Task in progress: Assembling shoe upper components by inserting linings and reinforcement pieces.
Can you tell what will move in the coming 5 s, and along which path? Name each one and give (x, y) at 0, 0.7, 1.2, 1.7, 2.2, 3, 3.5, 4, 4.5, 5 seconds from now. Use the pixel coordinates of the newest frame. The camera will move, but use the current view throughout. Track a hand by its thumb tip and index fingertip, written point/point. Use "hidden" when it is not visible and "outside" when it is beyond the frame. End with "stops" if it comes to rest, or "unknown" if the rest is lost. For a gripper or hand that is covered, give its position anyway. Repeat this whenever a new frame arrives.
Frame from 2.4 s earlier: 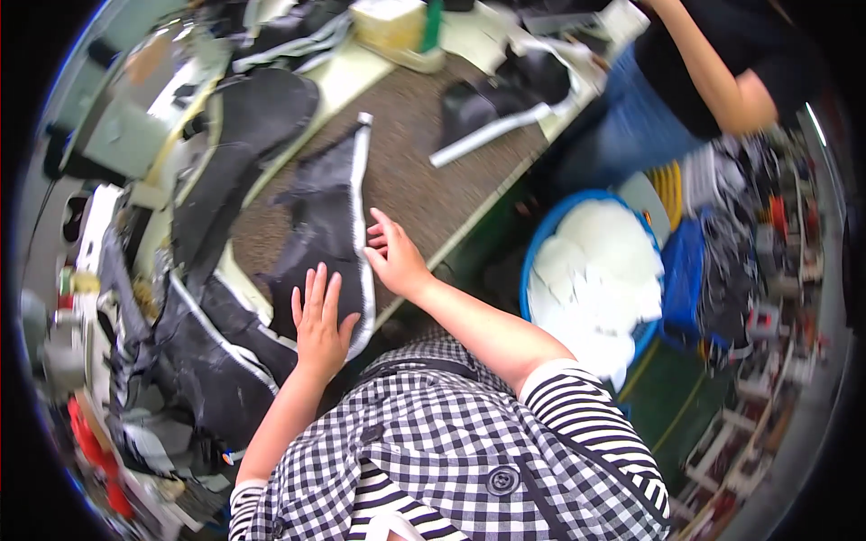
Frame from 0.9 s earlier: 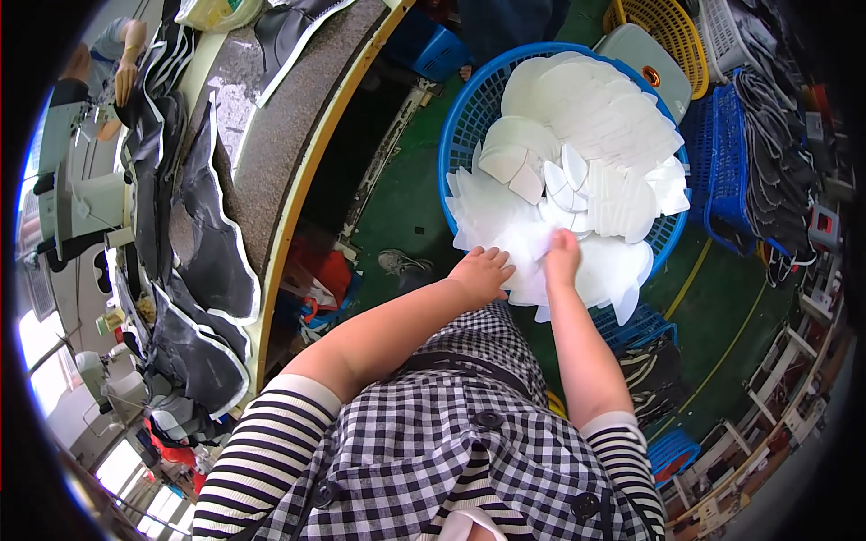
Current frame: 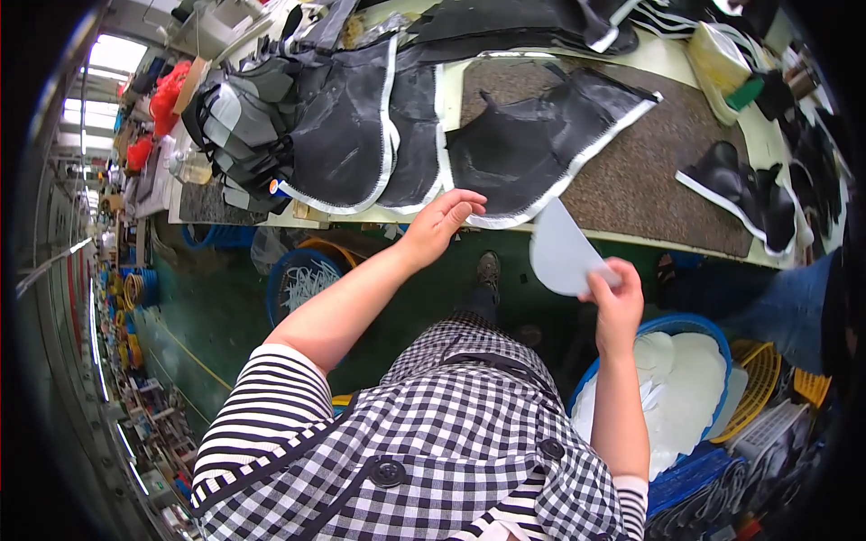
black boot upper with white trim: (548, 139) (549, 135) (548, 135) (548, 134) (543, 135) (545, 136) (548, 135) (543, 136) (504, 53) (496, 93)
pale half-moon toe reinforcement: (563, 254) (505, 205) (503, 210) (503, 210) (500, 202) (498, 207) (480, 201) (485, 201) (409, 82) (404, 111)
left hand: (476, 207)/(486, 205) (472, 179)/(470, 159) (469, 187)/(469, 158) (468, 189)/(465, 154) (490, 238)/(496, 194) (497, 253)/(518, 215) (470, 204)/(439, 160) (468, 209)/(461, 203) (403, 99)/(404, 105) (380, 115)/(386, 118)
right hand: (590, 275)/(599, 265) (522, 199)/(528, 186) (521, 202)/(527, 188) (519, 204)/(525, 188) (519, 205)/(524, 187) (553, 186)/(551, 177) (509, 222)/(511, 205) (582, 330)/(586, 322) (609, 448)/(611, 452) (627, 456)/(627, 450)

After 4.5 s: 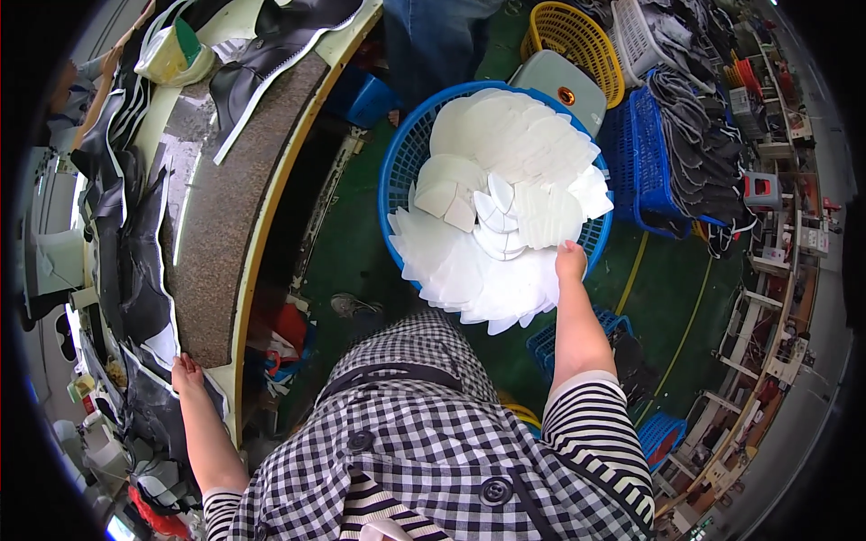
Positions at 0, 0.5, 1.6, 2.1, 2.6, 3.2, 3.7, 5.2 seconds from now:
black boot upper with white trim: (146, 264) (170, 287) (154, 334) stops
pale half-moon toe reinforcement: (161, 344) (180, 358) (120, 341) stops
stack of white heel reinforcements: (551, 216) (561, 208) (173, 213) (181, 209) (187, 207) (206, 209) (196, 226) (152, 270)
white notched heel reinforcement: hidden hidden hidden hidden hidden hidden (208, 209) (174, 333)
left hand: (172, 354)/(177, 354) (178, 380)/(182, 374) (224, 246)/(200, 220) (238, 237)/(219, 211) (236, 234)/(220, 211) (210, 182)/(194, 165) (200, 174)/(207, 180) (185, 357)/(183, 342)
right hand: (556, 244)/(565, 240) (578, 221)/(572, 219) (233, 203)/(234, 191) (235, 196)/(224, 194) (209, 158)/(203, 141) (222, 175)/(206, 145) (193, 174)/(184, 174) (179, 332)/(171, 322)

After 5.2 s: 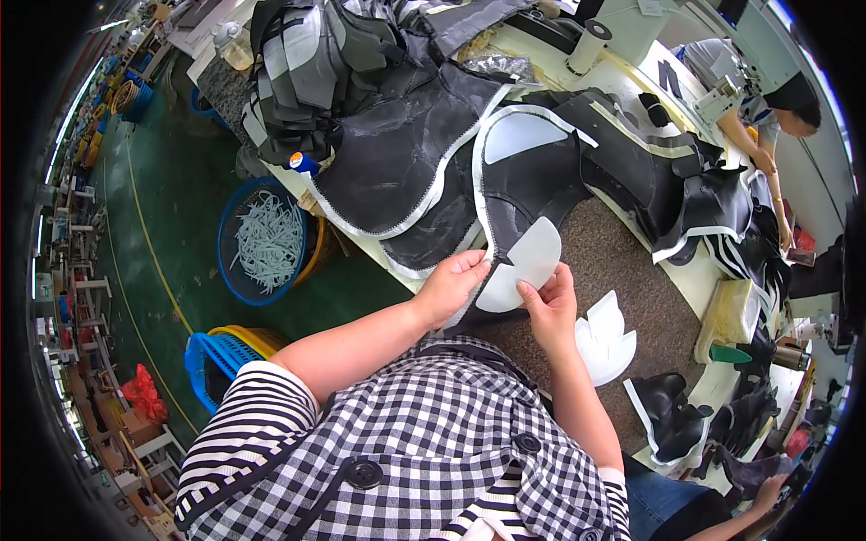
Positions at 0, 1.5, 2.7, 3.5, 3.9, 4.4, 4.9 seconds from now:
black boot upper with white trim: (525, 203) (529, 208) (517, 232) (513, 233) (517, 235) (529, 233) (530, 238)
pale half-moon toe reinforcement: (520, 135) (520, 135) (506, 173) (500, 173) (505, 172) stops
white notched heel reinforcement: (521, 265) (518, 267) (493, 296) (488, 295) (499, 297) (521, 274) (526, 286)
left hand: (487, 262)/(503, 259) (496, 282)/(507, 263) (485, 319)/(489, 311) (498, 282)/(500, 289) (512, 270)/(516, 272) (516, 248)/(521, 263) (526, 270)/(534, 277)
right hand: (521, 283)/(533, 265) (515, 286)/(556, 267) (500, 309)/(510, 312) (505, 309)/(510, 303) (515, 312)/(518, 303) (532, 296)/(561, 260) (524, 295)/(546, 268)

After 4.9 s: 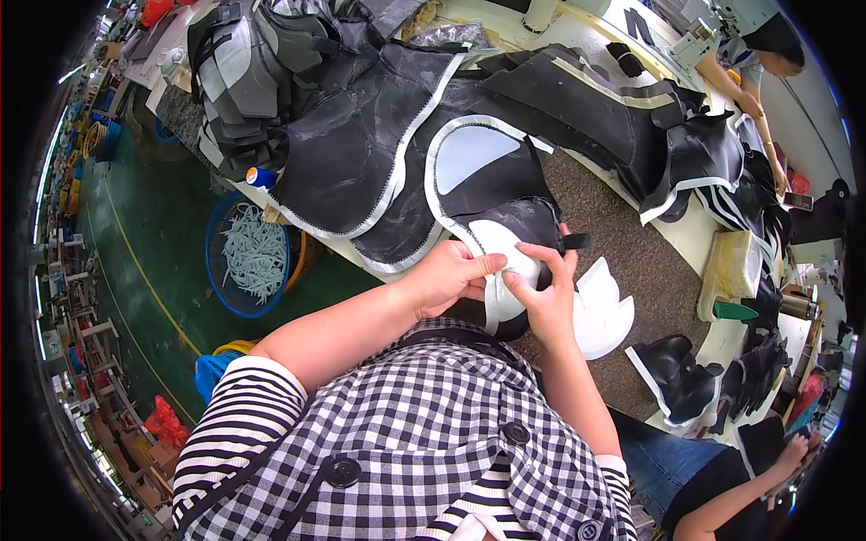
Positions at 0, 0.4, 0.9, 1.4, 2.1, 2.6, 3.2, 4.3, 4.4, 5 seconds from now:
black boot upper with white trim: (501, 216) (497, 223) (494, 222) (503, 209) (515, 227) (505, 226) (598, 174) (471, 309) (465, 308) (482, 291)
pale half-moon toe reinforcement: (471, 154) (466, 153) (467, 149) (476, 150) (481, 141) (486, 144) hidden hidden hidden hidden
white notched heel reinforcement: (503, 268) (495, 265) (490, 267) (489, 250) (487, 255) (481, 256) hidden hidden hidden hidden
left hand: (500, 253)/(512, 257) (485, 251)/(500, 248) (485, 271)/(495, 267) (481, 247)/(477, 243) (511, 215)/(513, 202) (494, 253)/(491, 230) (526, 233)/(541, 134) (471, 262)/(468, 257) (465, 262)/(464, 256) (470, 260)/(476, 239)
right hand: (503, 277)/(524, 246) (552, 272)/(544, 252) (501, 275)/(505, 256) (495, 250)/(512, 237) (517, 271)/(516, 262) (504, 268)/(509, 256) (645, 308)/(634, 216) (516, 279)/(514, 262) (503, 277)/(503, 254) (530, 260)/(540, 230)

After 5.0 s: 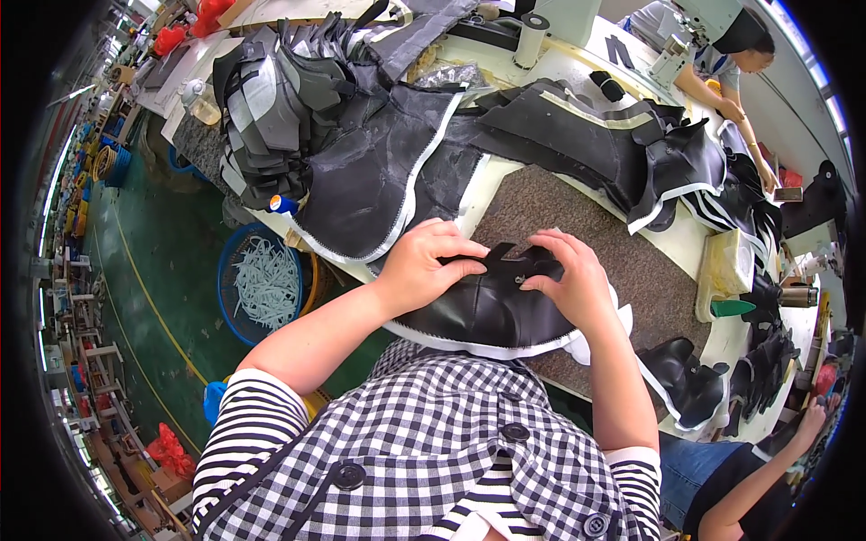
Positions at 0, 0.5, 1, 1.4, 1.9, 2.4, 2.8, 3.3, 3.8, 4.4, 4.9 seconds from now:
black boot upper with white trim: (490, 300) (548, 202) (544, 224) (510, 231) (499, 235) (467, 350) (441, 297) (502, 282) (516, 239) (441, 338) (424, 352)
pale half-moon toe reinforcement: hidden (610, 119) (550, 159) (550, 159) (477, 214) (321, 337) (321, 286) hidden hidden hidden hidden
white notched heel reinforcement: hidden (470, 240) (470, 257) (471, 267) (513, 290) (522, 414) (508, 345) (511, 294) hidden hidden hidden
left hand: (478, 272)/(483, 253) (475, 326)/(499, 311) (486, 207)/(520, 225) (486, 205)/(469, 202) (490, 223)/(502, 187) (383, 342)/(398, 316) (452, 303)/(465, 286) (435, 242)/(425, 264) (534, 290)/(516, 208) (442, 279)/(452, 267) (445, 300)/(458, 262)
right hand: (531, 272)/(538, 244) (582, 256)/(575, 235) (472, 322)/(520, 243) (509, 323)/(508, 315) (563, 268)/(561, 254) (614, 358)/(599, 334) (555, 285)/(552, 288) (567, 261)/(567, 264) (537, 276)/(531, 225) (486, 309)/(503, 278) (459, 310)/(468, 290)

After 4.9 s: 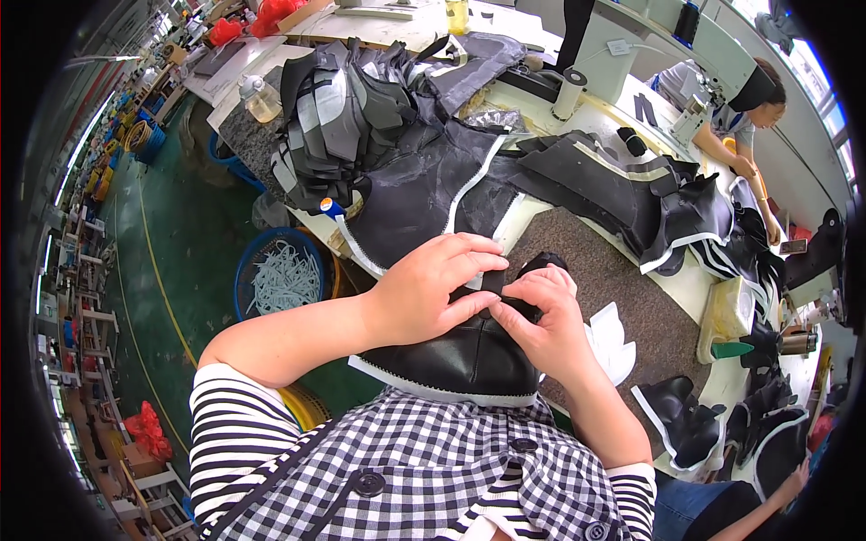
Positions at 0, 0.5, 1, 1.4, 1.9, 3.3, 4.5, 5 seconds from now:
black boot upper with white trim: (460, 345) (460, 346) (466, 345) (469, 343) (484, 345) (591, 224) (520, 292) (519, 296)
left hand: (486, 298)/(503, 265) (485, 291)/(495, 282) (488, 286)/(492, 284) (495, 292)/(500, 289) (504, 321)/(490, 293) (478, 269)/(504, 262) (524, 312)/(534, 295) (552, 295)/(555, 289)
right hand: (495, 310)/(504, 296) (491, 313)/(506, 301) (492, 312)/(509, 298) (497, 311)/(512, 293) (511, 315)/(524, 299) (589, 263)/(590, 262) (575, 353)/(571, 345) (575, 361)/(573, 351)

